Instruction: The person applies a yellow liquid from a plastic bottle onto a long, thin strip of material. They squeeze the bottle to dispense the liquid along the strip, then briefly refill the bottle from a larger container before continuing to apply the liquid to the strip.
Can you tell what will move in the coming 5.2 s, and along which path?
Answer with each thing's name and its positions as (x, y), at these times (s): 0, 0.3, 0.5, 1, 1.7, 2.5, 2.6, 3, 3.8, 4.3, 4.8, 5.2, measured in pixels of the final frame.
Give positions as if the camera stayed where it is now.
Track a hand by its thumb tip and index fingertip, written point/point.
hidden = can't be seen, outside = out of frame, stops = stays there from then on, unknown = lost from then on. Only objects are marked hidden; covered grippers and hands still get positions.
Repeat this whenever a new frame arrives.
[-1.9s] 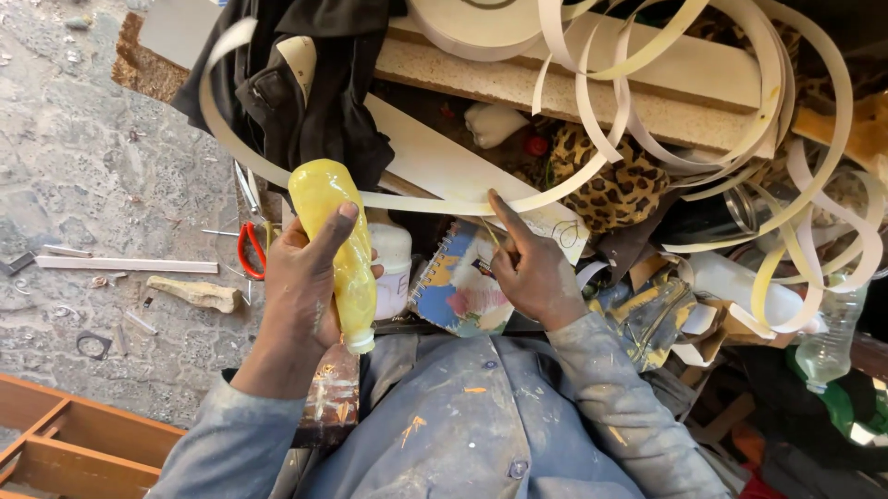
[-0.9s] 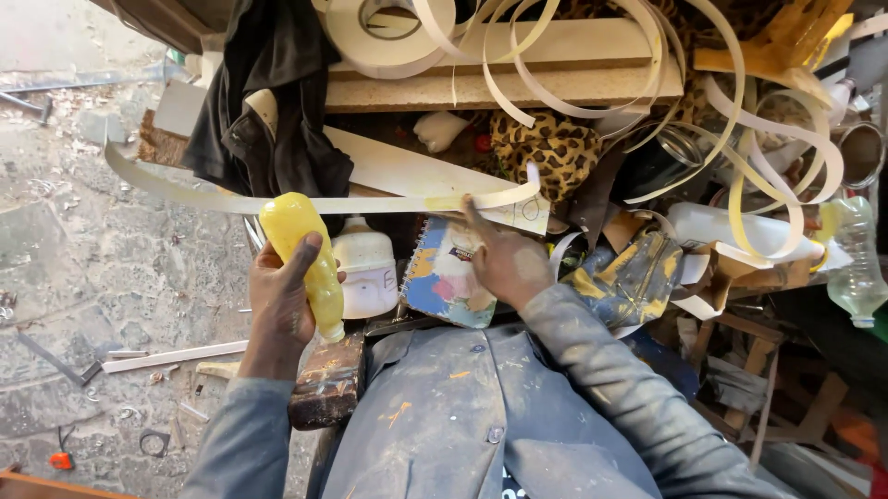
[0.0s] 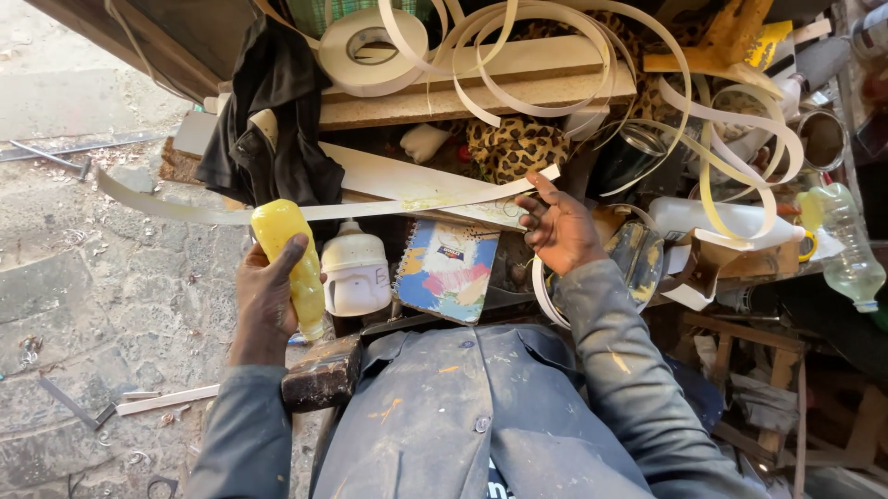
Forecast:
yellow plastic glue bottle: (294, 266) (285, 274) (285, 278) (279, 284) (272, 278) (274, 278) (275, 280) (275, 280) (266, 250) (295, 186) (324, 188) (325, 194)
long white edge-banding strip: (322, 212) (317, 218) (314, 221) (305, 227) (299, 223) (300, 226) (300, 226) (300, 225) (295, 206) (288, 122) (241, 128) (239, 133)
left hand: (305, 235)/(287, 238) (298, 246)/(282, 245) (298, 249)/(283, 249) (289, 252)/(277, 256) (284, 247)/(271, 251) (285, 248)/(272, 253) (288, 247)/(276, 253) (285, 248)/(274, 253) (252, 216)/(268, 231) (284, 145)/(282, 157) (333, 154)/(317, 155) (332, 157)/(316, 158)
right hand: (543, 194)/(530, 176) (533, 205)/(520, 171) (536, 207)/(520, 169) (549, 195)/(544, 164) (485, 239)/(474, 179) (424, 250)/(396, 204) (415, 250)/(391, 204) (464, 246)/(460, 196) (382, 313)/(344, 293) (418, 281)/(374, 266) (426, 284)/(381, 270) (426, 288)/(379, 273)

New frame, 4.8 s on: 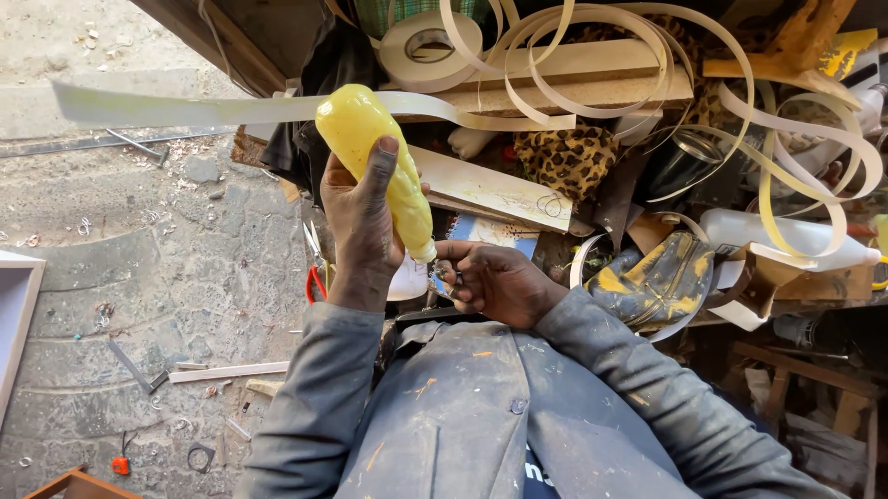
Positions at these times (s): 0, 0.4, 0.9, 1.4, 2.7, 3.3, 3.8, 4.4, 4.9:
yellow plastic glue bottle: (380, 166) (381, 171) (383, 175) (377, 182) (252, 250) (193, 279) (190, 284) (195, 275) (199, 276)
long white edge-banding strip: (314, 107) (311, 111) (318, 113) (372, 122) (269, 208) (232, 226) (228, 232) (244, 223) (240, 221)
left hand: (391, 134)/(376, 137) (390, 136)/(375, 139) (390, 139)/(372, 141) (370, 142)/(364, 154) (237, 216)/(247, 231) (191, 248)/(191, 252) (189, 256)/(188, 260) (195, 245)/(192, 248) (198, 245)/(194, 248)
right hand: (465, 268)/(423, 253) (465, 272)/(421, 256) (467, 275)/(423, 259) (469, 276)/(428, 260) (481, 209)/(464, 174) (445, 197)/(431, 162) (460, 206)/(454, 161) (466, 212)/(478, 169) (461, 218)/(460, 170)

